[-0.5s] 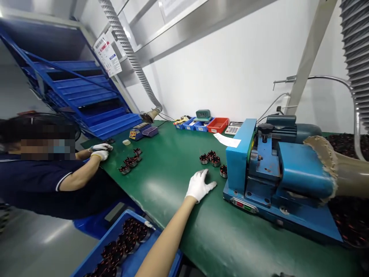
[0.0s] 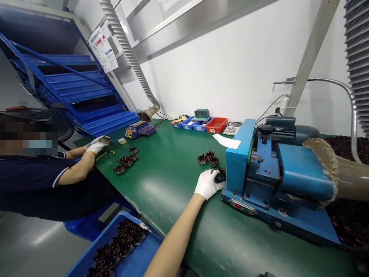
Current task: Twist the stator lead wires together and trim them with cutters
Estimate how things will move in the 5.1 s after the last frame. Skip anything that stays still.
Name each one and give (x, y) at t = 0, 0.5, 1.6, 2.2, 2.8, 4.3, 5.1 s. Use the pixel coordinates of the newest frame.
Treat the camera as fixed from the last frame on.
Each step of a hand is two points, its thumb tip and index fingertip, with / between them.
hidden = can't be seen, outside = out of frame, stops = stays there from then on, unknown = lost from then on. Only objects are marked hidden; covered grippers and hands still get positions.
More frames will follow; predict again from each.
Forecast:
copper-wound black stator: (220, 175) outside outside outside outside outside outside
left hand: (222, 179)/(219, 173) outside outside/(274, 258) outside outside outside outside

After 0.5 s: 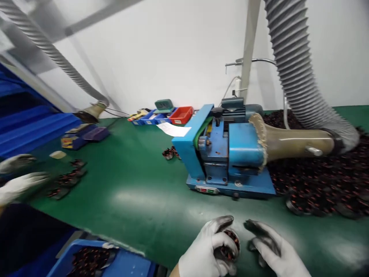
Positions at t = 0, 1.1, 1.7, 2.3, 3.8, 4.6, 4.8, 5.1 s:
copper-wound black stator: (229, 245) (242, 249) (253, 253) (264, 256) (261, 251) (261, 257) (265, 259) outside
left hand: (231, 272)/(231, 248) (246, 272)/(234, 226) (254, 261)/(262, 237) (258, 260)/(268, 256) (256, 257)/(272, 254) (264, 276)/(257, 233) (265, 272)/(264, 251) outside/(278, 254)

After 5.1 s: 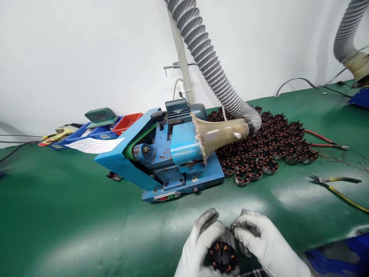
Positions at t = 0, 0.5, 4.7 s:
copper-wound black stator: (223, 255) (220, 244) hidden
left hand: (228, 259)/(220, 227) (220, 256)/(219, 224) unknown
right hand: (236, 227)/(232, 237) (232, 229)/(232, 239) (329, 179)/(326, 168)

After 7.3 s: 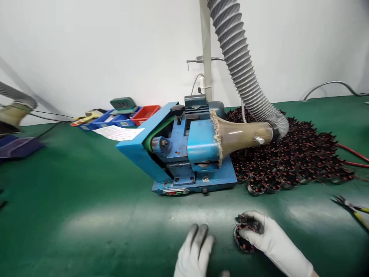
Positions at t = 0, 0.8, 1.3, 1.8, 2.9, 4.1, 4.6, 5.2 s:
copper-wound black stator: (246, 237) (222, 244) (220, 245) (219, 244) (224, 251) (224, 243) (225, 243) (220, 249)
right hand: (238, 230)/(237, 220) (228, 244)/(224, 229) (244, 249)/(244, 253) (249, 236)/(243, 243) (245, 255)/(227, 235) (251, 230)/(249, 233) (263, 234)/(260, 234) (243, 242)/(233, 244)

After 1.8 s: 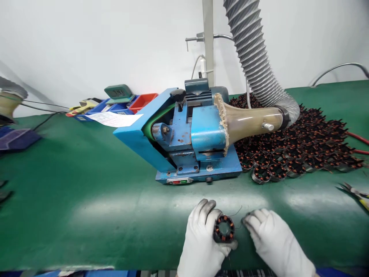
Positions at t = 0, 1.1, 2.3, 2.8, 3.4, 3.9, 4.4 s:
copper-wound black stator: (224, 229) (230, 236) (230, 229) (230, 229) (225, 234) (228, 238) (234, 238)
left hand: (222, 240)/(220, 214) (243, 264)/(228, 203) (230, 240)/(241, 236) (232, 238)/(242, 237) (229, 242)/(228, 213) (239, 249)/(233, 232) (253, 271)/(247, 259)
right hand: (254, 222)/(248, 229) (251, 240)/(233, 222) (257, 217)/(254, 219) (269, 221)/(266, 221) (249, 228)/(238, 230) (260, 234)/(247, 241) (261, 235)/(246, 234)

